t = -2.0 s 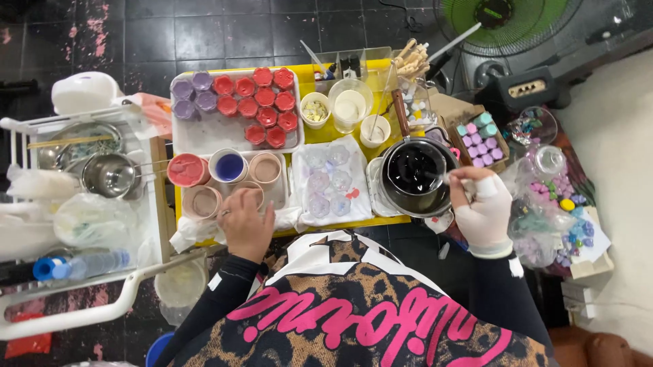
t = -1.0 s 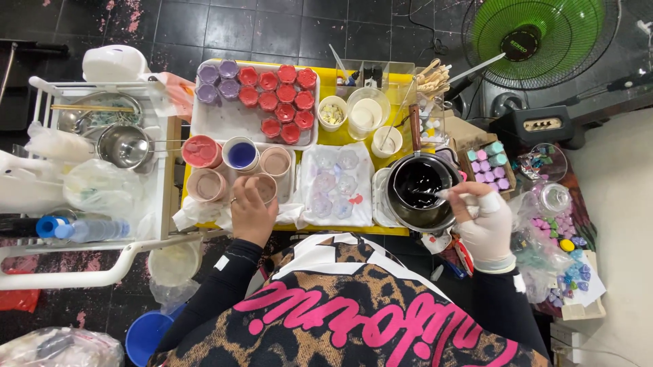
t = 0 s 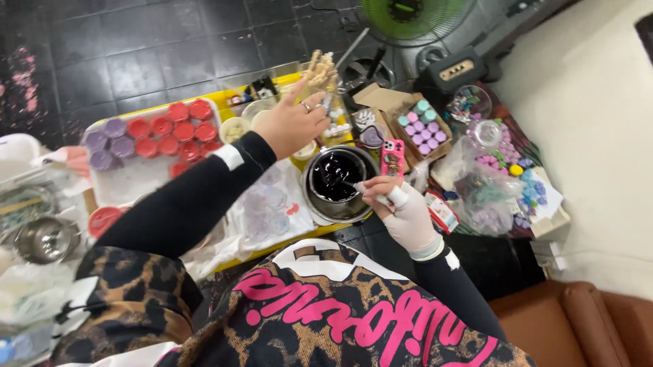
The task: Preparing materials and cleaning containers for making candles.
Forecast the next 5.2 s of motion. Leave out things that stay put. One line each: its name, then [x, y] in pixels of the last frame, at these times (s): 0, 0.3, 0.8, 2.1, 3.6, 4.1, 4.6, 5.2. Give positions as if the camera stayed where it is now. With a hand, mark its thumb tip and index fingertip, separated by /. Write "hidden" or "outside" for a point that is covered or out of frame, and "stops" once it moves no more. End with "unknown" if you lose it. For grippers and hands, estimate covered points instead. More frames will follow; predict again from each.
small steel saucepan with wooden handle: [337, 174] [329, 170] [329, 169] [313, 174] [299, 178] [283, 197] [269, 205] [200, 214]
metal spoon with white handle: [356, 186] [360, 188] [360, 181] [348, 190] [336, 186] [328, 195] [318, 203] [257, 220]
left hand: [313, 128]/[320, 122] [304, 141]/[302, 135] [286, 152]/[281, 147] [267, 179]/[256, 173] [258, 194]/[250, 198] [243, 219]/[234, 222] [232, 230]/[227, 236] [159, 241]/[155, 244]
right hand: [366, 201]/[370, 194] [374, 201]/[378, 195] [377, 192]/[381, 188] [368, 198]/[372, 184] [358, 195]/[359, 192] [356, 199]/[356, 192] [353, 199]/[354, 194] [290, 223]/[290, 216]

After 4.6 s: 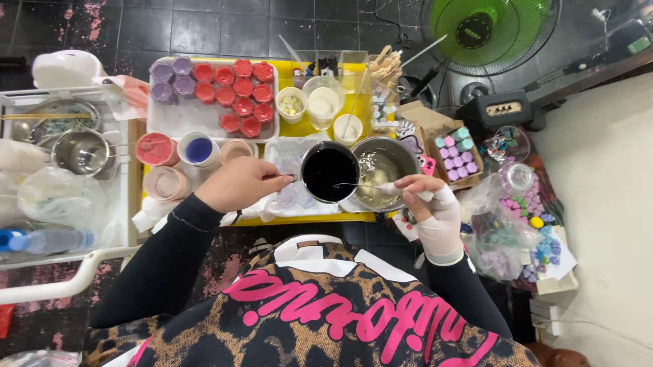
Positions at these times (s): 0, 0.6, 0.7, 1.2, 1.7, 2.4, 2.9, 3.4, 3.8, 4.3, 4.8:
small steel saucepan with wooden handle: [330, 172] [267, 157] [262, 151] [269, 139] [272, 143] [269, 149] [270, 149] [269, 145] stops
metal spoon with white handle: [373, 187] [315, 181] [309, 181] [306, 171] [302, 168] [295, 173] [295, 175] stops
left hand: [289, 181]/[278, 186] [221, 166]/[213, 168] [215, 159]/[212, 161] [225, 140]/[224, 137] [229, 133]/[228, 127] [227, 135]/[232, 130] [228, 135]/[230, 128] [226, 131]/[230, 124] stops
right hand: [408, 195]/[411, 190] [343, 194]/[346, 188] [332, 196]/[335, 190] [325, 195]/[328, 189] [320, 194]/[322, 188] [312, 197]/[313, 191] [313, 200]/[313, 194] [312, 201]/[313, 197] [311, 204]/[312, 199] [310, 204]/[312, 201] [306, 210]/[309, 206]

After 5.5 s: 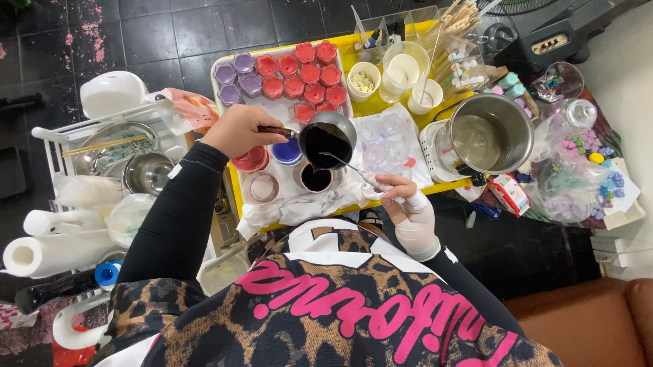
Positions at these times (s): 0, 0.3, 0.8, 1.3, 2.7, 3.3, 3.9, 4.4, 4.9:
small steel saucepan with wooden handle: [328, 140] [328, 140] [327, 142] [327, 119] [324, 118] [328, 122] [327, 131] stops
metal spoon with white handle: [360, 172] [360, 172] [360, 172] [369, 153] [368, 152] [363, 160] [353, 172] [347, 171] [352, 169]
left hand: [280, 139]/[283, 129] [280, 140]/[283, 129] [281, 142]/[283, 132] [283, 123]/[281, 114] [284, 130]/[280, 116] [282, 136]/[280, 122] [280, 144]/[278, 128] [281, 146]/[281, 132] [283, 150]/[280, 136]
right hand: [384, 201]/[387, 198] [382, 202]/[386, 199] [383, 199]/[387, 196] [391, 181]/[395, 178] [386, 176]/[388, 171] [374, 186]/[372, 185] [364, 194]/[350, 187] [357, 198]/[349, 191] [363, 191]/[360, 179]

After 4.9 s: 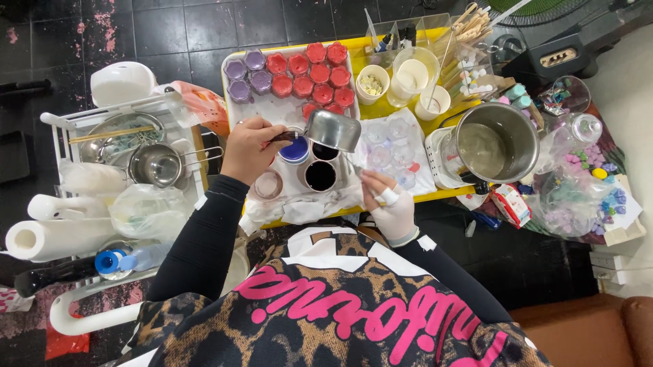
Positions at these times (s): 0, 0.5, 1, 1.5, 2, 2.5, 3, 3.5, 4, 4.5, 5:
small steel saucepan with wooden handle: [333, 131] [332, 124] [333, 126] [332, 131] [334, 132] [334, 134] [335, 132] [334, 124] [331, 117] [332, 122] [334, 129]
metal spoon with white handle: [355, 166] [355, 163] [358, 159] [362, 157] [365, 156] [366, 154] [364, 157] [362, 162] [359, 164] [367, 158] [368, 155]
right hand: [364, 189]/[362, 176] [363, 181]/[364, 172] [372, 172]/[372, 162] [384, 163]/[382, 156] [387, 159]/[384, 155] [387, 157]/[384, 154] [386, 161]/[384, 157] [379, 172]/[377, 166] [368, 187]/[367, 183] [390, 164]/[388, 160] [391, 160]/[389, 157]

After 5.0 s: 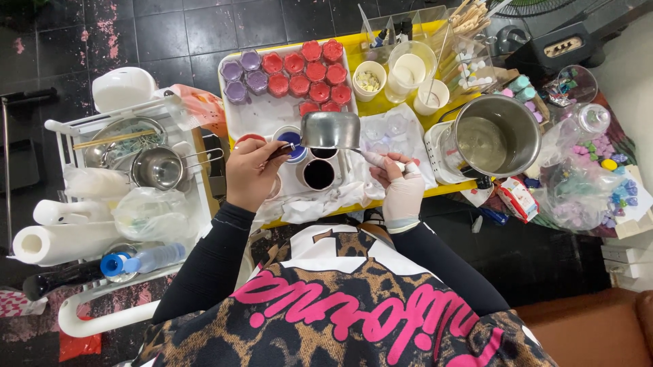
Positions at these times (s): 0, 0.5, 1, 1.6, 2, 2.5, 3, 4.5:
metal spoon with white handle: [366, 155] [364, 156] [362, 166] [364, 159] [371, 161] [414, 164] [366, 122] [487, 197]
right hand: [390, 159]/[388, 156] [388, 159]/[386, 156] [379, 174]/[383, 170] [385, 169]/[386, 166] [389, 168]/[392, 164] [442, 162]/[448, 161] [356, 129]/[362, 123] [457, 193]/[468, 187]

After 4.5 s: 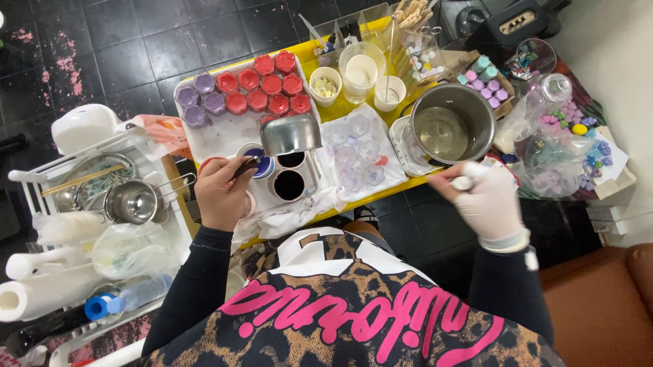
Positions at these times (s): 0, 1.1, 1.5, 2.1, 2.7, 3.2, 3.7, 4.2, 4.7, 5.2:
small steel saucepan with wooden handle: [291, 135] [289, 134] [292, 141] [281, 130] [282, 139] [282, 141] [285, 145] [285, 142] [280, 139] [277, 138]
metal spoon with white handle: [459, 182] [378, 176] [382, 180] [360, 162] [329, 149] [330, 150] [330, 149] [331, 149] [334, 154] [328, 154]
left hand: [253, 170]/[244, 156] [254, 170]/[245, 157] [256, 172]/[249, 163] [253, 172]/[243, 161] [254, 179]/[245, 169] [256, 183]/[245, 173] [258, 185]/[248, 176] [259, 184]/[248, 174] stops
right hand: [430, 183]/[440, 175] [363, 183]/[369, 178] [367, 187]/[374, 184] [390, 149]/[389, 147] [347, 139]/[346, 135] [348, 140]/[347, 137] [349, 140]/[349, 137] [347, 141]/[347, 138] [349, 158]/[351, 153] [345, 153]/[348, 150]

